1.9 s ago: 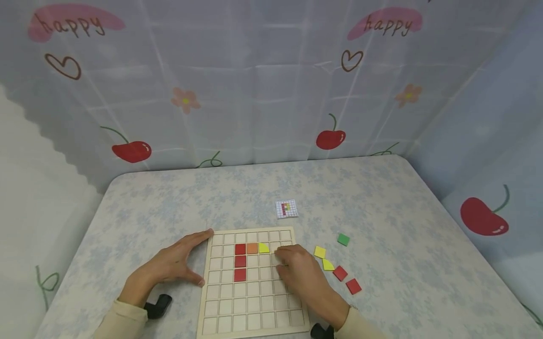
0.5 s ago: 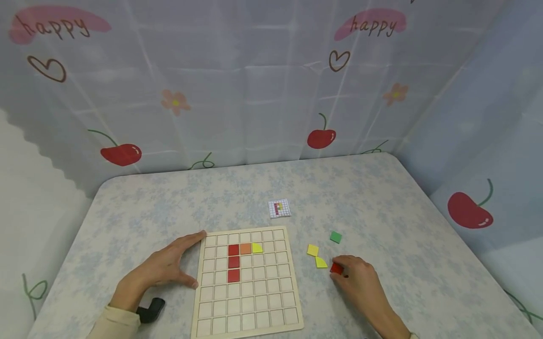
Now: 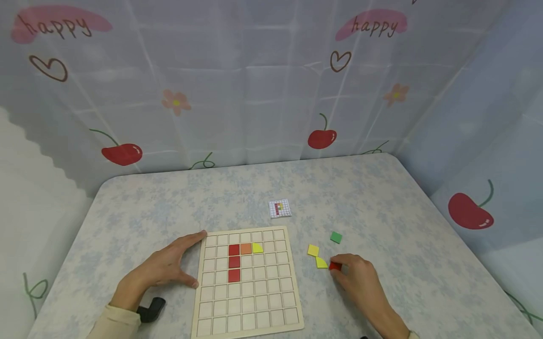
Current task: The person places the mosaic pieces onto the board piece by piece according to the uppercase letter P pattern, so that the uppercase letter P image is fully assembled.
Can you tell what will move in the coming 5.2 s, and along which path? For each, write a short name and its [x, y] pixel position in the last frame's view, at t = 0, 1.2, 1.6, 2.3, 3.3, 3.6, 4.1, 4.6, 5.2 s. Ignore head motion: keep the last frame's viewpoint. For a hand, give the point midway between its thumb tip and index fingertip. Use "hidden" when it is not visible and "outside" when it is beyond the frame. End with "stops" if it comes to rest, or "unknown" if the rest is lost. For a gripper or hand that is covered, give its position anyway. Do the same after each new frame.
red square tile: [336, 266] [250, 281] [236, 291] stops
right hand: [333, 268] [248, 282] [233, 292] [232, 292] [285, 269] [309, 269] [342, 276] [347, 283] [337, 279]

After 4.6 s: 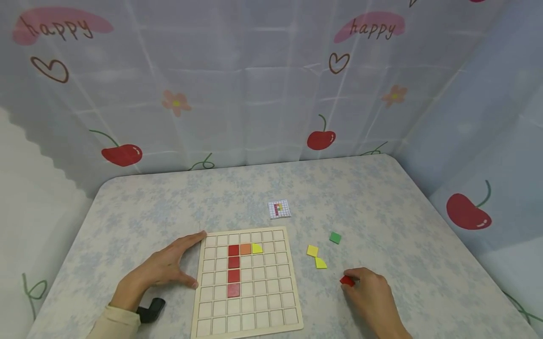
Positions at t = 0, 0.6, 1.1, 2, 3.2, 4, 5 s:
red square tile: [347, 281] [337, 278] [294, 280] [230, 310] [231, 309] stops
right hand: [346, 283] [335, 279] [293, 281] [233, 310] [233, 307] [269, 268] [336, 237]

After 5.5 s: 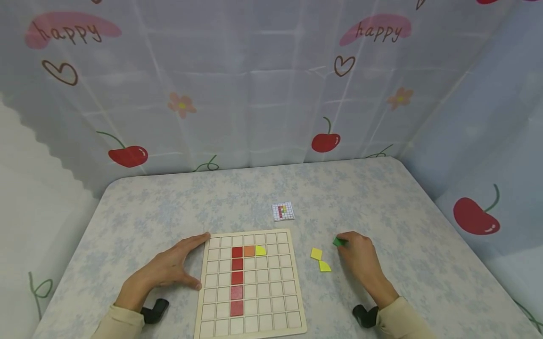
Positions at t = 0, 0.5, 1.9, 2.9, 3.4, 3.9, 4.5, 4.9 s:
green square tile: [339, 242] [320, 243] [248, 277] stops
right hand: [341, 241] [323, 242] [252, 277] [251, 277] [258, 270] [294, 259] [324, 267] [324, 270]

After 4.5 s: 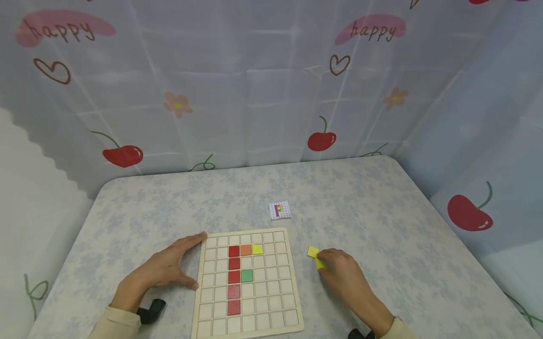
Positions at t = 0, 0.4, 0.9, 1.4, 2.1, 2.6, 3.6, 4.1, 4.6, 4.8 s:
yellow quarter-circle tile: [320, 265] [320, 266] [317, 269] [315, 271] [314, 270] [311, 268] [258, 273] stops
right hand: [321, 265] [321, 268] [320, 271] [318, 273] [314, 275] [311, 271] [260, 275] [259, 276] [276, 260] [295, 253]

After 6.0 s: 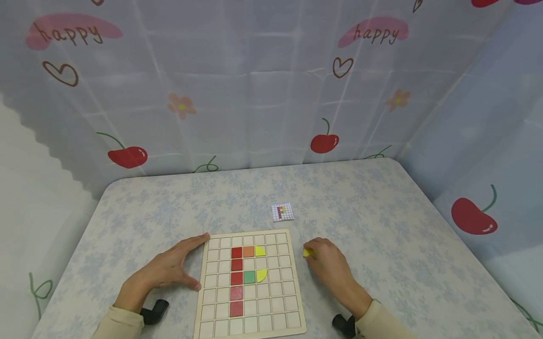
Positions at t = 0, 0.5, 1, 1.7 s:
yellow square tile: [307, 253] [278, 258] [259, 262] [258, 263]
right hand: [308, 255] [280, 259] [262, 262] [262, 261]

